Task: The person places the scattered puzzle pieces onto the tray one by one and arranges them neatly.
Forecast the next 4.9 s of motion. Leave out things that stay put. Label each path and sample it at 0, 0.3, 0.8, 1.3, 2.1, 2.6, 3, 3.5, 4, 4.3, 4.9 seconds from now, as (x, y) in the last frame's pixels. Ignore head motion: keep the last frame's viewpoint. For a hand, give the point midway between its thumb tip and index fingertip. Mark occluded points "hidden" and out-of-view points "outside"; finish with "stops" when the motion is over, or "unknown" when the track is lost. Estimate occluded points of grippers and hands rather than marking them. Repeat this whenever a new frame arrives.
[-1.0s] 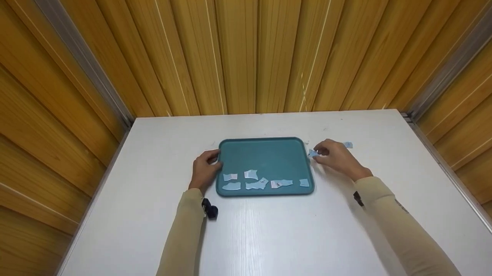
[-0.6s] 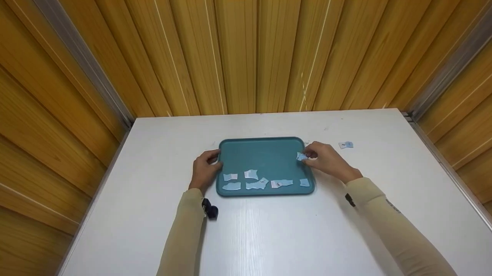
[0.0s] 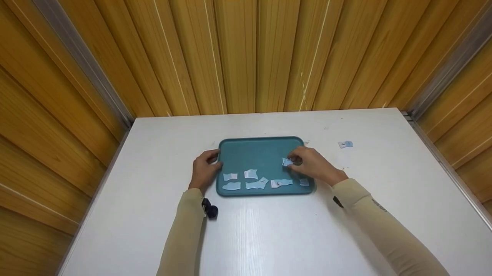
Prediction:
small light blue paper piece: (287, 163) (280, 166) (274, 171) stops
right hand: (292, 166) (285, 171) (279, 174) (277, 176) (282, 174) (292, 167) (302, 160) (324, 152) (345, 148) (350, 148) (353, 147)

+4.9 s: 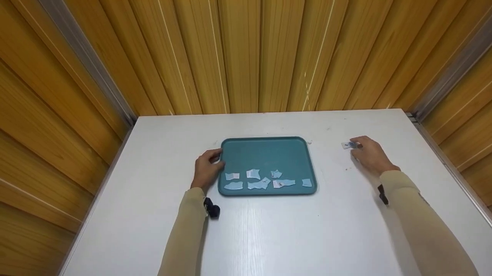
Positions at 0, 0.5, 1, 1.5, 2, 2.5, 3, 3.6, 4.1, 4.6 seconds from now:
blue and white paper piece with dark mark: (349, 145) (348, 147) (349, 149) (348, 151) (347, 153) (338, 151) (327, 152) (311, 159) (301, 168) hidden
right hand: (356, 148) (355, 151) (357, 154) (357, 157) (354, 157) (345, 154) (333, 156) (318, 164) (308, 172) unknown

